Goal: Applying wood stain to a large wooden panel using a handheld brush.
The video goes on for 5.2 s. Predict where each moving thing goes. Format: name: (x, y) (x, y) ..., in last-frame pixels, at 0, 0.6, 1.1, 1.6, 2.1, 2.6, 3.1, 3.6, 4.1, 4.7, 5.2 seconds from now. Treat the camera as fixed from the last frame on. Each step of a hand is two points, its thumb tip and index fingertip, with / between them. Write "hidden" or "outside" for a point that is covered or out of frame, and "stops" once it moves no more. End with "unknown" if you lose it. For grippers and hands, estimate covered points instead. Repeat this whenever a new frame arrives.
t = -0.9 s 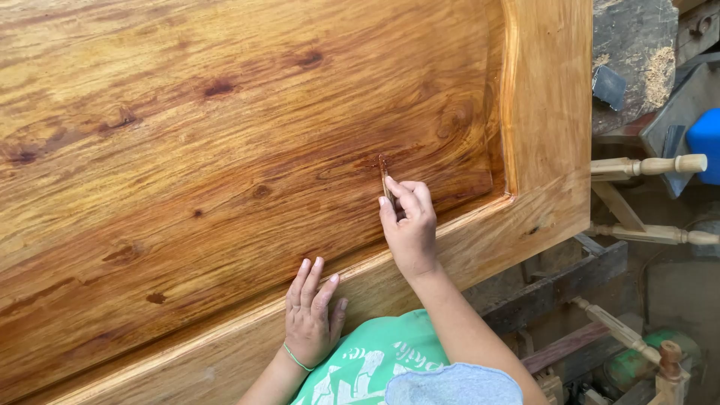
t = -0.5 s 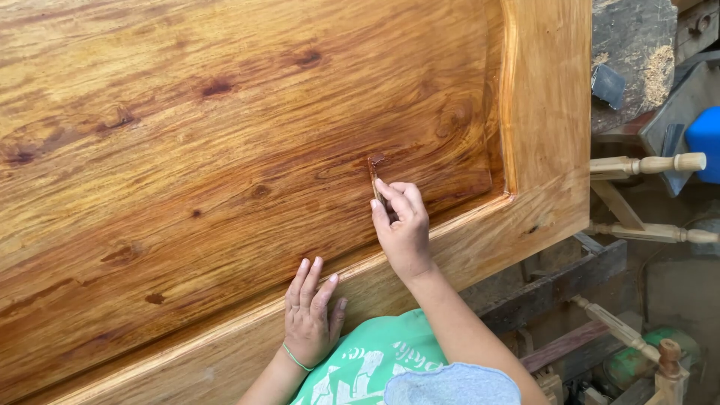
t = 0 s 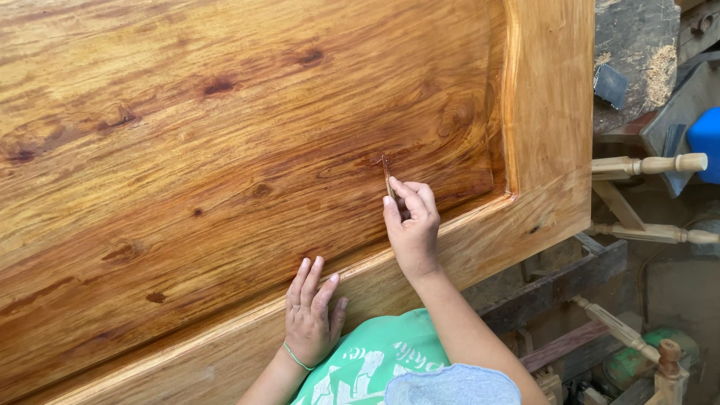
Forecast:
thin wooden stick brush: (389, 188) (364, 196) (409, 192) (453, 186) (467, 169) (466, 160) (473, 161) (468, 159) (469, 158) (464, 158) (464, 161)
right hand: (386, 200)/(389, 179) (360, 208)/(361, 188) (409, 199)/(410, 177) (455, 191)/(455, 174) (466, 176)/(470, 160) (465, 171)/(466, 156) (476, 168)/(475, 151) (474, 165)/(468, 151) (475, 164)/(469, 151) (469, 165)/(464, 153) (469, 169)/(463, 156)

